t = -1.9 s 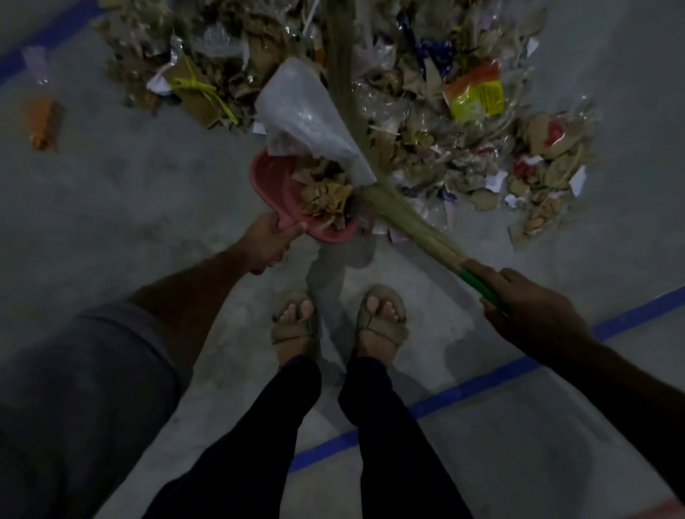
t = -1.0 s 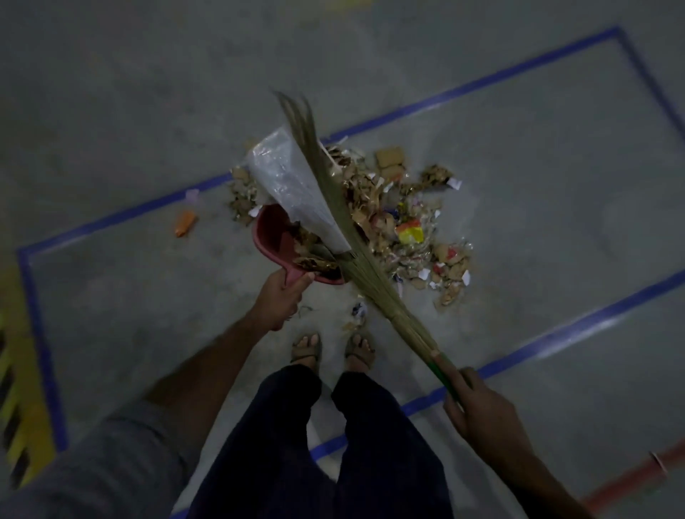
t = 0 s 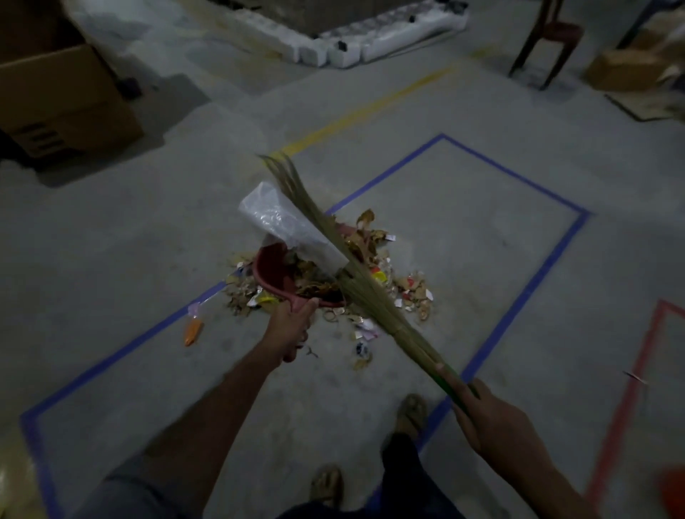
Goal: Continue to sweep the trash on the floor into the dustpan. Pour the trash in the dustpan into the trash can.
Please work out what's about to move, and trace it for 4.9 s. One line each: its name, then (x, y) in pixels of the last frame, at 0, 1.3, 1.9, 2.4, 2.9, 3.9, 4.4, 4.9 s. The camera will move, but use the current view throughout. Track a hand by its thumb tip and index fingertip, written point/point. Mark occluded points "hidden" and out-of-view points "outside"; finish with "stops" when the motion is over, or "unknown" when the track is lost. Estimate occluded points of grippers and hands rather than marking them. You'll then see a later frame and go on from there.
red plastic dustpan: (294, 273) outside outside outside outside outside outside outside
straw broom with green handle: (359, 284) outside outside outside outside outside outside outside
translucent white plastic bag: (287, 223) outside outside outside outside outside outside hidden
left hand: (315, 297)/(303, 315) outside outside outside outside outside outside outside
right hand: (458, 427)/(443, 365) outside outside outside outside outside outside outside

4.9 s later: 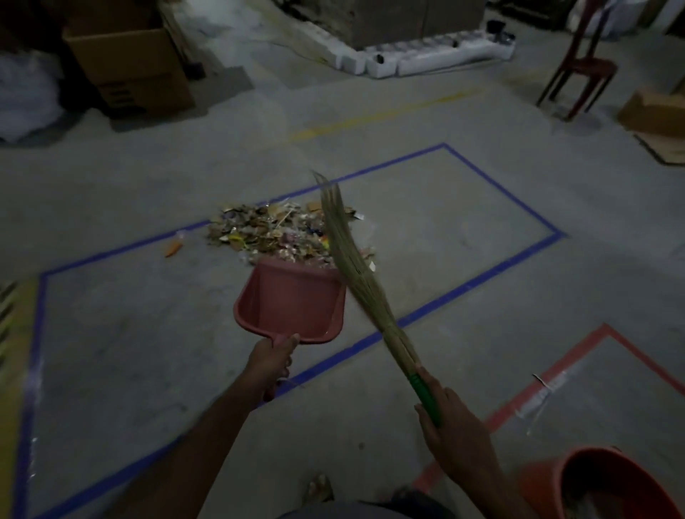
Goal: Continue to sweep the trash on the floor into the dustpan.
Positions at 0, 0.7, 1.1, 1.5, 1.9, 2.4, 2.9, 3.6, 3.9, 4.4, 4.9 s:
red plastic dustpan: (292, 302) (195, 270) (223, 267) (233, 279) (227, 264) (217, 245) (233, 232) (238, 231) (245, 232) (255, 231) (248, 234)
straw broom with green handle: (366, 291) (265, 260) (274, 295) (304, 261) (290, 276) (262, 245) (282, 232) (287, 211) (297, 220) (289, 239) (297, 236)
pile of cardboard and wrapper scraps: (284, 230) (284, 230) (284, 230) (282, 228) (265, 212) (266, 205) (276, 202) (273, 206) (278, 216) stops
left hand: (297, 335)/(290, 352) (205, 296)/(200, 306) (227, 287)/(220, 290) (236, 295)/(232, 299) (227, 278)/(221, 282) (217, 260)/(210, 264) (231, 242)/(226, 246) (234, 239)/(229, 241) (242, 239)/(237, 241) (255, 238)/(252, 239) (247, 244)/(243, 246)
right hand: (416, 410)/(424, 363) (314, 301)/(308, 282) (303, 306)/(299, 303) (327, 284)/(327, 275) (320, 291)/(317, 283) (290, 272)/(288, 260) (302, 255)/(303, 245) (300, 238)/(300, 227) (316, 235)/(311, 228) (310, 252)/(303, 242) (315, 260)/(310, 246)

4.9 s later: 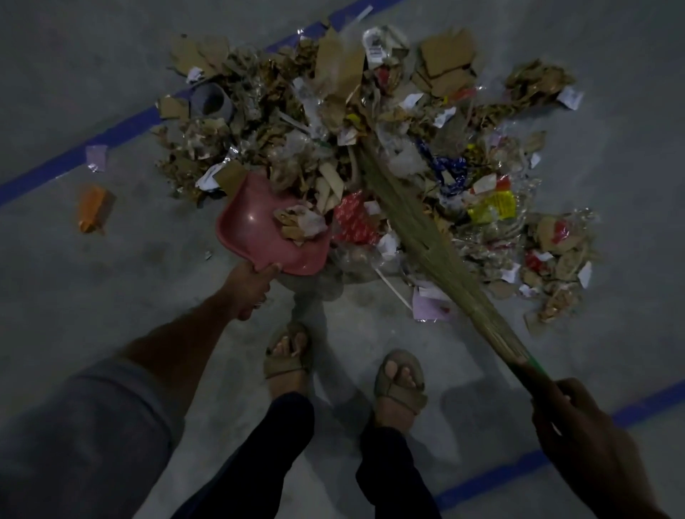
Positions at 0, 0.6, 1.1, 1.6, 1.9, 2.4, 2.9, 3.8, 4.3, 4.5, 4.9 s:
red plastic dustpan: (275, 225) (256, 207) (268, 210) (56, 126) hidden hidden hidden hidden hidden hidden hidden
straw broom with green handle: (439, 257) (373, 155) (353, 211) (338, 229) hidden hidden hidden hidden hidden hidden hidden
pile of cardboard and wrapper scraps: (385, 161) (389, 166) (399, 162) (448, 194) stops
left hand: (280, 262)/(271, 278) (264, 239)/(255, 255) (277, 245)/(267, 256) (145, 325)/(72, 399) unknown
right hand: (538, 428)/(518, 358) (456, 237)/(435, 201) (467, 311)/(440, 273) outside unknown

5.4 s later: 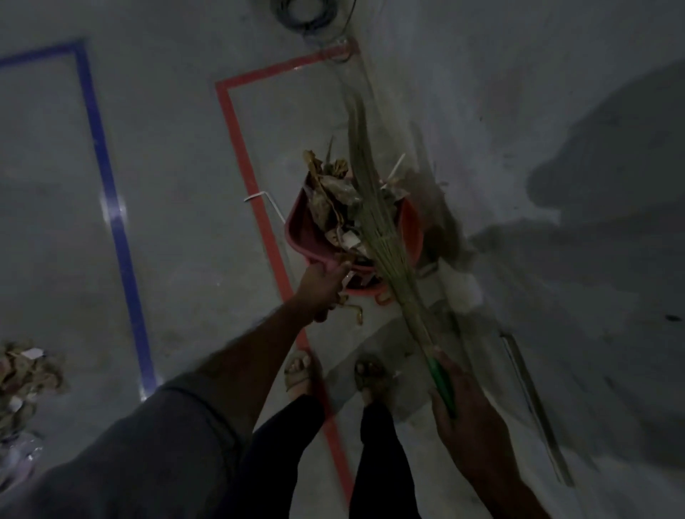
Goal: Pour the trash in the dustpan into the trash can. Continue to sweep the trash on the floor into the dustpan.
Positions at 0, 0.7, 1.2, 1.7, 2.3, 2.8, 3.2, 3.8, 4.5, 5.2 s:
red plastic dustpan: (337, 227) (335, 247) (313, 269) (238, 328) outside outside outside outside outside outside
straw broom with green handle: (391, 255) (406, 259) (419, 290) (337, 280) outside outside outside outside outside outside
left hand: (348, 264)/(340, 283) (336, 272)/(342, 277) (318, 303)/(306, 318) (274, 382)/(269, 417) outside outside outside outside outside outside
right hand: (430, 396)/(437, 352) (452, 371)/(452, 354) (472, 415)/(471, 374) (474, 435)/(465, 375) outside outside outside (7, 508)/(6, 506) outside outside

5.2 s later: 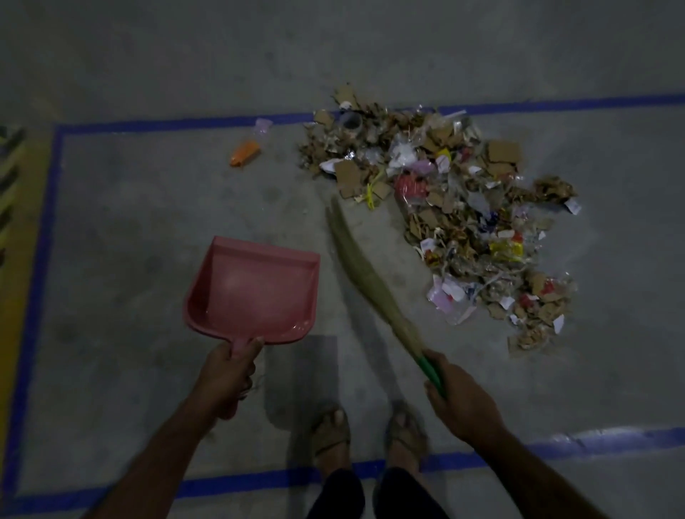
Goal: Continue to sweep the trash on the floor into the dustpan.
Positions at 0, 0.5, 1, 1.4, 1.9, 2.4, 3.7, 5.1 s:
red plastic dustpan: (256, 291) (249, 208) (237, 152) (189, 118) (142, 110) (231, 94) (302, 91) (347, 96)
straw broom with green handle: (375, 291) (401, 217) (331, 171) (294, 138) (259, 119) (399, 175) (395, 114) (371, 130)
pile of cardboard and wrapper scraps: (449, 203) (451, 199) (449, 187) (436, 176) (436, 176) (426, 161) (447, 126) (451, 115)
orange wrapper: (245, 153) (245, 153) (245, 153) (245, 153) (288, 143) (337, 165) (337, 165) hidden
left hand: (261, 338)/(252, 356) (248, 252)/(235, 261) (226, 189)/(214, 194) (175, 150)/(161, 153) (119, 139)/(112, 142) (211, 120)/(195, 118) (284, 102)/(272, 105) (334, 111)/(323, 106)
right hand: (424, 385)/(426, 349) (418, 301)/(426, 278) (356, 235)/(364, 218) (312, 221)/(323, 199) (265, 175)/(279, 167) (357, 233)/(384, 228) (375, 181)/(391, 163) (343, 196)/(363, 173)

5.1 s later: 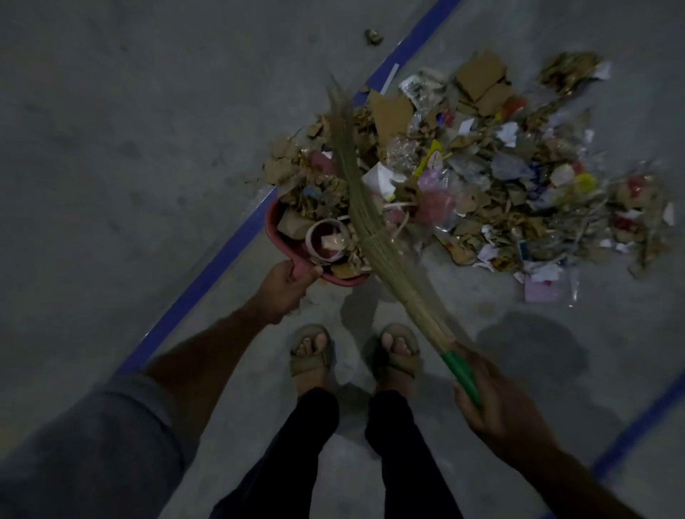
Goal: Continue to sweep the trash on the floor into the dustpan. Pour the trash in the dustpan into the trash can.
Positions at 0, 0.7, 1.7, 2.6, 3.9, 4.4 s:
red plastic dustpan: (316, 238) hidden hidden hidden outside outside
straw broom with green handle: (385, 257) hidden hidden hidden outside outside
pile of cardboard and wrapper scraps: (492, 177) (599, 206) stops
empty tape roll core: (327, 240) (430, 203) hidden hidden outside hidden

